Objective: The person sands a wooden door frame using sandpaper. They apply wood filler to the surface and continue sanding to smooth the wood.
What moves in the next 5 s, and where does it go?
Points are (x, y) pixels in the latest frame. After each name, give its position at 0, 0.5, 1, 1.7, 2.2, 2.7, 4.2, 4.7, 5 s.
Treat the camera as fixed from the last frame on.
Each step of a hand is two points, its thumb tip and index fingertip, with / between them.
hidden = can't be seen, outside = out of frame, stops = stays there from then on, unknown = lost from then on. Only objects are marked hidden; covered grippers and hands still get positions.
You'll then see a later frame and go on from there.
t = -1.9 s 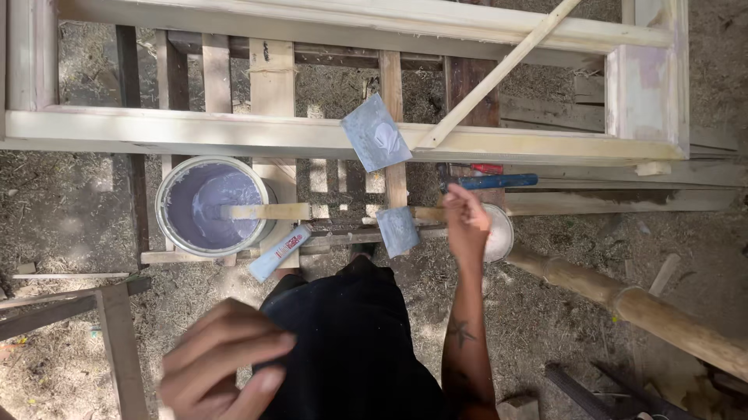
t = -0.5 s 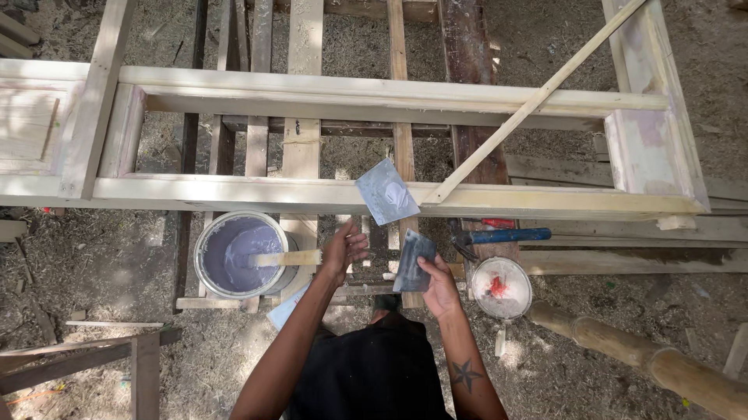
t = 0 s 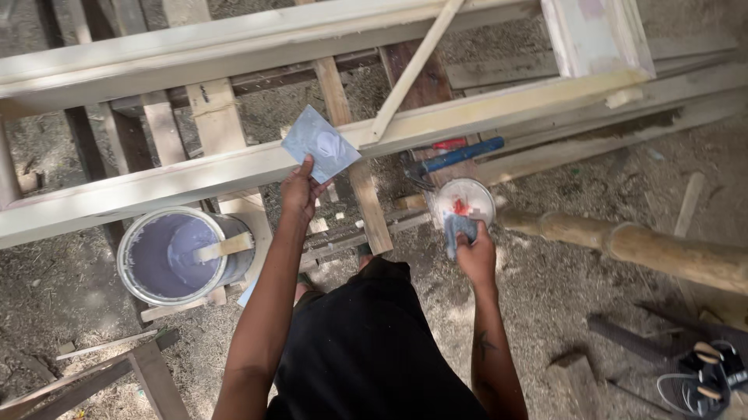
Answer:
large square metal putty plate: (320, 145) (327, 161) (327, 198) (343, 212) (340, 212) (339, 216) outside outside outside
small metal putty scraper: (460, 233) (473, 215) (471, 211) (462, 216) (415, 200) (411, 200) outside outside outside
left hand: (308, 156)/(317, 161) (303, 172)/(308, 171) (310, 214)/(308, 200) (322, 208)/(328, 192) (327, 192)/(344, 192) (336, 191)/(347, 187) outside outside outside
right hand: (461, 233)/(468, 221) (480, 225)/(479, 213) (477, 224)/(475, 212) (462, 213)/(463, 198) (431, 218)/(397, 210) (425, 219)/(392, 216) outside outside outside

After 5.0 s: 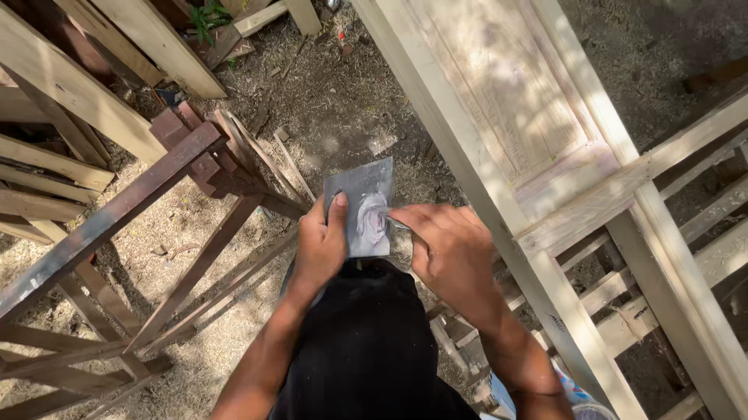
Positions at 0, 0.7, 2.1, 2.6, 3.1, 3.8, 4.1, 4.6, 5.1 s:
large square metal putty plate: (360, 209) outside outside outside outside outside outside outside outside
small metal putty scraper: (395, 216) outside hidden hidden outside outside outside outside outside
left hand: (341, 198)/(356, 195) outside outside outside outside outside outside outside outside
right hand: (423, 233)/(395, 214) outside outside outside outside outside outside outside outside

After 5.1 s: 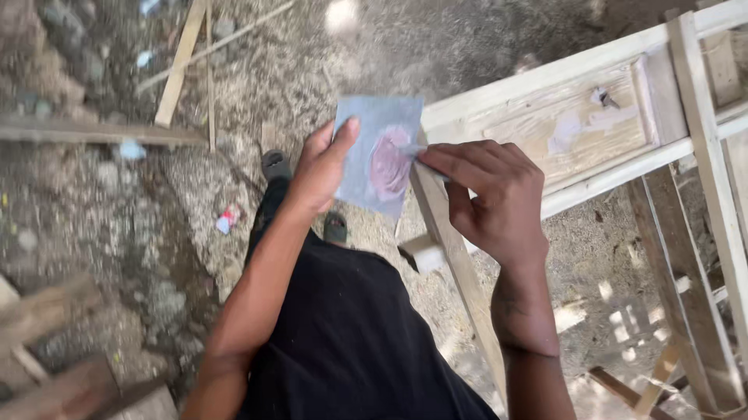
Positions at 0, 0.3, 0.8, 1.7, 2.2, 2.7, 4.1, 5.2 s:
large square metal putty plate: (378, 154) (360, 66) outside outside outside outside outside outside
small metal putty scraper: (415, 153) (429, 15) outside outside outside outside outside (610, 93)
left hand: (353, 124)/(369, 123) (344, 15)/(366, 32) outside outside outside outside outside outside
right hand: (453, 175)/(425, 154) (423, 46)/(395, 22) outside outside outside outside outside (599, 100)/(612, 92)

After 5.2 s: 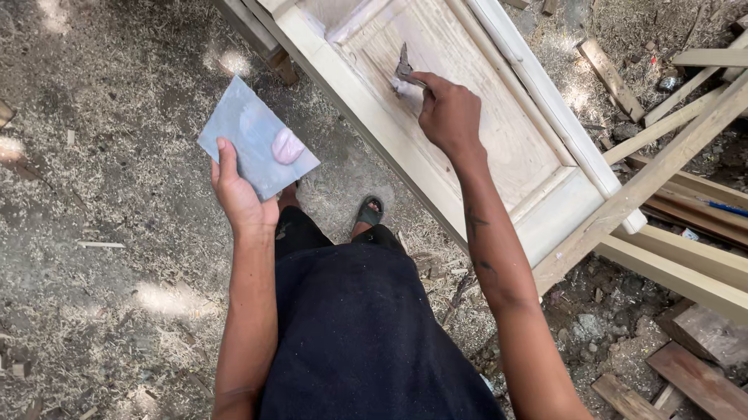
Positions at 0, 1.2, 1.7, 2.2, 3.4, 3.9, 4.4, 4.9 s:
large square metal putty plate: (257, 138) (301, 74) (328, 91) (310, 77) (319, 63) (365, 74) (350, 52) (375, 45)
small metal putty scraper: (414, 79) (437, 77) (376, 60) (348, 52) (361, 44) (419, 60) (475, 71) (393, 69)
left hand: (220, 143)/(228, 125) (272, 55)/(290, 52) (304, 66)/(328, 70) (284, 58)/(305, 59) (292, 38)/(316, 45) (343, 47)/(368, 56) (323, 36)/(342, 35) (357, 24)/(377, 29)
right hand: (428, 94)/(410, 77) (440, 83)/(439, 69) (369, 80)/(362, 82) (398, 77)/(415, 78) (619, 307)/(646, 311) (412, 78)/(410, 63) (475, 72)/(487, 48) (423, 88)/(396, 67)

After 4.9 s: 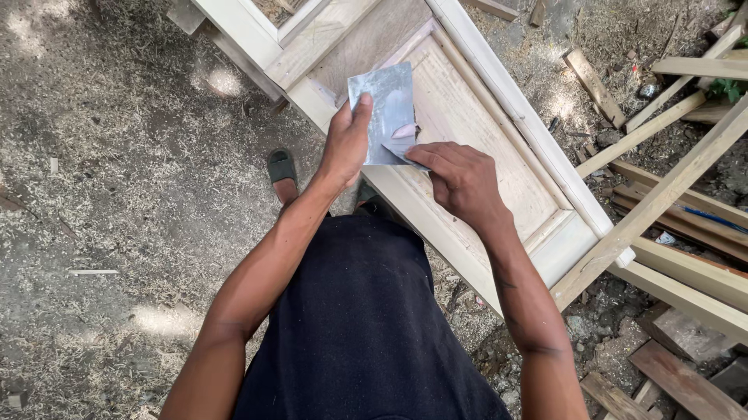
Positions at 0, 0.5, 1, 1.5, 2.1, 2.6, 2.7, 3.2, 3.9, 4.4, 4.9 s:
large square metal putty plate: (382, 113) (323, 40) (310, 90) (317, 111) (361, 120) (356, 109) (350, 108) (303, 87) (310, 125) (312, 136) (303, 147)
small metal putty scraper: (406, 152) (417, 125) (424, 137) (432, 156) (444, 152) (443, 165) (446, 148) (426, 141) (427, 131) (426, 144) (424, 120)
left hand: (366, 98)/(383, 95) (295, 25)/(313, 15) (283, 79)/(297, 69) (291, 102)/(304, 92) (328, 117)/(342, 104) (322, 112)/(331, 92) (320, 105)/(334, 89) (269, 89)/(275, 73) (278, 124)/(289, 109) (282, 136)/(292, 123) (272, 149)/(283, 135)
right hand: (434, 168)/(409, 153) (431, 132)/(417, 120) (422, 161)/(404, 133) (439, 175)/(412, 157) (444, 162)/(447, 141) (438, 162)/(426, 148) (452, 157)/(439, 142) (453, 149)/(424, 137) (437, 153)/(411, 135) (454, 149)/(427, 141) (438, 135)/(410, 128)

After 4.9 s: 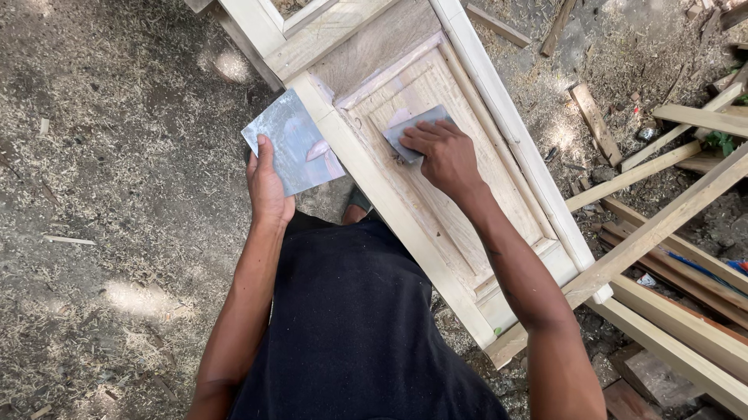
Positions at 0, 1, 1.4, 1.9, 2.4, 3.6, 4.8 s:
large square metal putty plate: (293, 142) (332, 149) (361, 144) (348, 62) (302, 20) outside outside
small metal putty scraper: (418, 133) (434, 169) (402, 170) (423, 154) (408, 130) (371, 130) (381, 168)
left hand: (261, 140)/(275, 127) (304, 143)/(317, 130) (342, 134)/(357, 133) (322, 53)/(328, 41) outside outside outside
right hand: (431, 150)/(404, 139) (453, 182)/(429, 165) (417, 188)/(390, 170) (437, 168)/(427, 144) (416, 149)/(418, 125) (350, 120)/(381, 115) (365, 177)/(380, 147)

